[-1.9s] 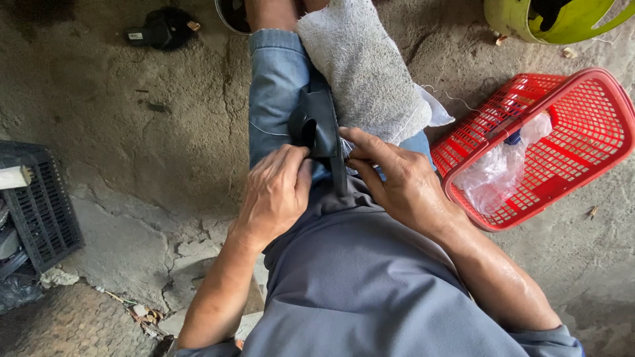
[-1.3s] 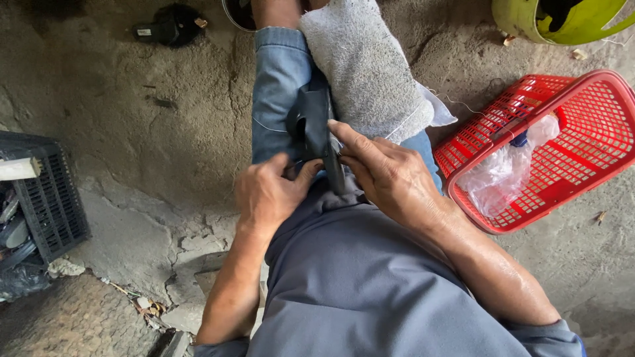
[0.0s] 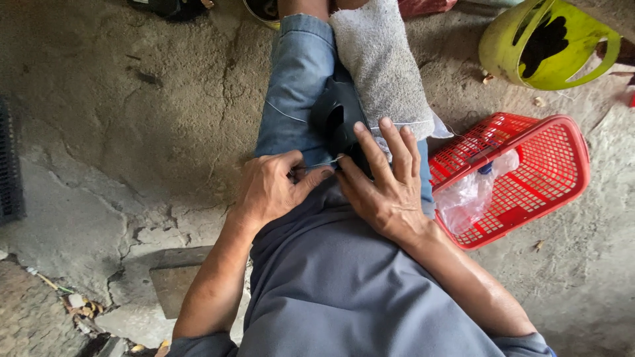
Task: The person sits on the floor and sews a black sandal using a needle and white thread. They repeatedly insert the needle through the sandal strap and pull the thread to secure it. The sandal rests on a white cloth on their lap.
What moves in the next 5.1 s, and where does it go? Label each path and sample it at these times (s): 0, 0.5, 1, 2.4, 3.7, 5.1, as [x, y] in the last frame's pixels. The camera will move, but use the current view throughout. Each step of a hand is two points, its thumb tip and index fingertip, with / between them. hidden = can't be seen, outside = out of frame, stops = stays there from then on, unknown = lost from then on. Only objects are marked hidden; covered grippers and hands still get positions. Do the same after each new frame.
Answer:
black sandal: [339, 121] [337, 131] [352, 134] [352, 130] [347, 137] [347, 137]
sewing needle (awl): [310, 169] [304, 176] [349, 141] [352, 171] [309, 216] [191, 197]
white thread: [335, 159] [352, 172] [352, 178] [362, 147] [343, 200] [298, 165]
left hand: [332, 170]/[296, 180] [318, 167]/[313, 174] [337, 148]/[346, 134] [339, 166]/[352, 157] [331, 213]/[356, 204] [222, 191]/[225, 206]
right hand: [339, 171]/[339, 160] [344, 197]/[359, 201] [349, 195]/[351, 191] [368, 197]/[369, 193] [328, 303]/[310, 276] [427, 146]/[424, 130]

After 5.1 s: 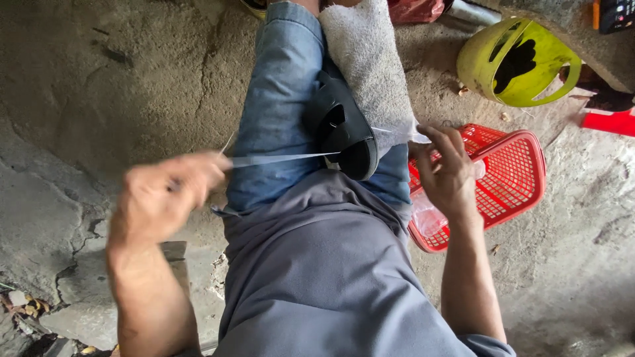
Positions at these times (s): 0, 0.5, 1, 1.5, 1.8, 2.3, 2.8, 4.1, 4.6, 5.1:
black sandal: [343, 129] [341, 128] [340, 122] [338, 122] [343, 119] [354, 104] [378, 109] [387, 126] [391, 115] [326, 101]
sewing needle (awl): [177, 183] [341, 192] [332, 177] [335, 177] [309, 144] [365, 131] hidden hidden hidden [312, 123]
white thread: [293, 157] [272, 148] [273, 141] [271, 140] [434, 109] stops
left hand: [211, 178]/[214, 195] [337, 181]/[345, 179] [341, 169]/[356, 155] [347, 168]/[357, 168] [312, 147]/[322, 120] [341, 151]/[355, 130] [367, 104]/[352, 127] [370, 102]/[370, 109] [382, 102]/[367, 121] [297, 126]/[310, 121]
right hand: [417, 146]/[416, 130] [383, 145]/[372, 128] [448, 194]/[432, 203] [355, 183]/[376, 182] [371, 163]/[370, 182] [404, 137]/[384, 172] [408, 133]/[393, 172] [410, 126]/[390, 159] [398, 126]/[391, 139] [332, 142]/[352, 143]

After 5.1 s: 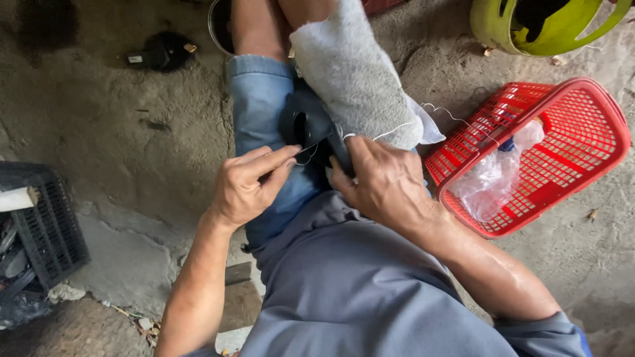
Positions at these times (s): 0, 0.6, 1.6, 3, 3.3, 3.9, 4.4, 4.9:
black sandal: [313, 126] [319, 134] [305, 139] [300, 135] [300, 131] [303, 125] [297, 121] [304, 122]
sewing needle (awl): [304, 151] [320, 144] [294, 153] [293, 150] [292, 147] [295, 143] stops
white thread: [382, 134] [382, 134] [382, 134] [382, 134] [382, 134] [326, 158] [315, 126] [326, 128]
left hand: [291, 157]/[302, 149] [314, 147]/[324, 146] [291, 161]/[288, 165] [292, 161]/[288, 167] [292, 156]/[288, 160] [294, 146]/[293, 153] [295, 143]/[291, 156] [305, 145]/[287, 160]
right hand: [329, 163]/[350, 159] [330, 171]/[347, 162] [499, 63]/[520, 29] outside [360, 136]/[348, 102] [348, 171]/[340, 169] [328, 131]/[322, 122] [335, 140]/[324, 102]

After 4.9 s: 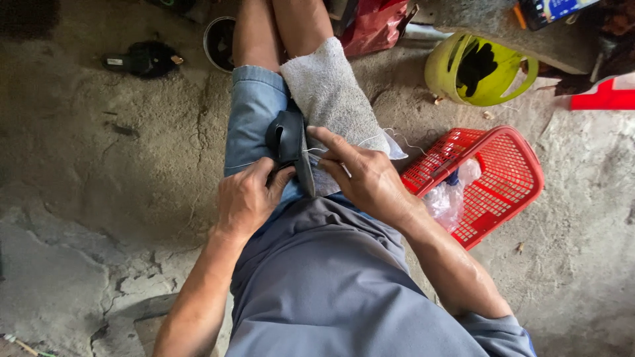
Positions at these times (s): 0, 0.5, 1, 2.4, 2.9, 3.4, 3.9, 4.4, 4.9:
black sandal: [293, 147] [300, 139] [301, 139] [307, 136] [307, 138] [309, 142] [309, 145] [306, 143] [311, 141]
sewing needle (awl): [284, 166] [237, 205] [245, 190] [306, 157] [173, 204] [68, 240] [292, 185] [296, 186] [318, 178]
white thread: [317, 151] [277, 172] [288, 158] [263, 158] [239, 180] [246, 179] [237, 185] [244, 181] [244, 181]
left hand: [291, 168]/[271, 180] [261, 205]/[231, 229] [268, 172]/[265, 189] [306, 170]/[302, 173] [102, 242]/[102, 247] [77, 225]/[76, 238] [289, 184]/[295, 176] [308, 177]/[319, 163] [318, 179]/[330, 161]
right hand: [321, 164]/[315, 130] [340, 162]/[331, 135] [384, 185]/[370, 188] [320, 183]/[334, 137] [322, 186]/[332, 147] [430, 126]/[430, 133] [336, 155]/[324, 140] [378, 152]/[379, 166] [336, 178]/[345, 162]

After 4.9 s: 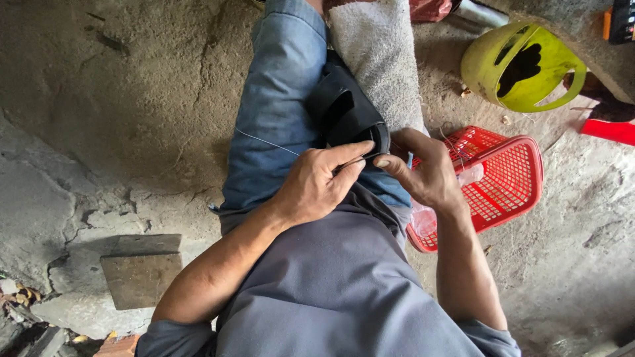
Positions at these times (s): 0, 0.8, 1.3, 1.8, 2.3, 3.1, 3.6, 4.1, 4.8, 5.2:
black sandal: [349, 112] [362, 100] [363, 103] [369, 102] [373, 99] [356, 101] [332, 102] [336, 99] [332, 108] [343, 109]
sewing needle (awl): [361, 159] [371, 122] [385, 106] [394, 109] [399, 103] [392, 112] [331, 120] [344, 114] [334, 125] [350, 125]
white thread: [270, 143] [444, 118] stops
left hand: [361, 161]/[378, 143] [336, 162]/[350, 118] [363, 121]/[377, 106] [362, 116]/[358, 130] [369, 113]/[363, 122] [368, 130]/[379, 114] [304, 129]/[326, 121] [317, 114]/[343, 114] [309, 128]/[331, 125] [323, 127]/[346, 127]
right hand: [374, 161]/[385, 145] [420, 130]/[399, 159] [418, 133]/[397, 162] [418, 132]/[397, 159] [417, 132]/[395, 156] [394, 133]/[394, 149] [337, 145]/[358, 129] [340, 144]/[358, 130] [332, 153]/[350, 136] [337, 160]/[355, 141]

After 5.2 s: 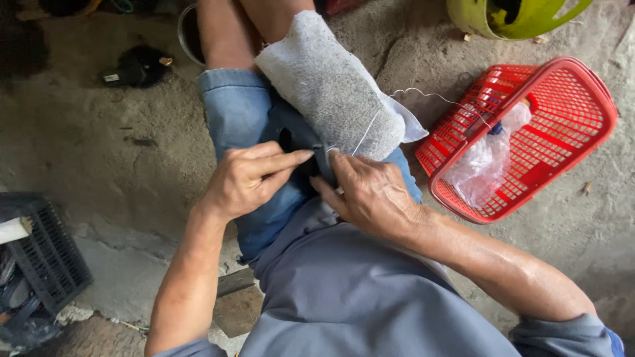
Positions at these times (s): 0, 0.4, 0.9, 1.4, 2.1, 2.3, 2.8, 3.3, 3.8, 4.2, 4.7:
black sandal: [300, 141] [279, 156] [280, 160] [281, 153] [281, 155] [269, 153] stops
sewing needle (awl): [316, 150] [270, 175] [267, 181] [284, 176] [273, 191] [234, 217] [241, 203] [299, 216] [298, 187] [287, 191] [291, 191]
white thread: [367, 131] [367, 131] [293, 180] [309, 164] [305, 175] [269, 188] [280, 160] [305, 177] [270, 169] [265, 172] [268, 165]
left hand: [292, 162]/[310, 155] [259, 184]/[264, 181] [261, 182]/[261, 187] [279, 179]/[277, 183] [285, 194]/[254, 212] [249, 215]/[236, 229] [261, 184]/[267, 199] [295, 207]/[296, 209] [290, 182]/[279, 176] [275, 180]/[272, 179] [284, 177]/[274, 167]
right hand: [318, 186]/[330, 160] [389, 99]/[402, 86] [306, 182]/[304, 177] [318, 170]/[311, 162] [314, 178]/[309, 155] [318, 173]/[313, 159] [367, 211]/[360, 209] [313, 194]/[323, 139] outside outside outside

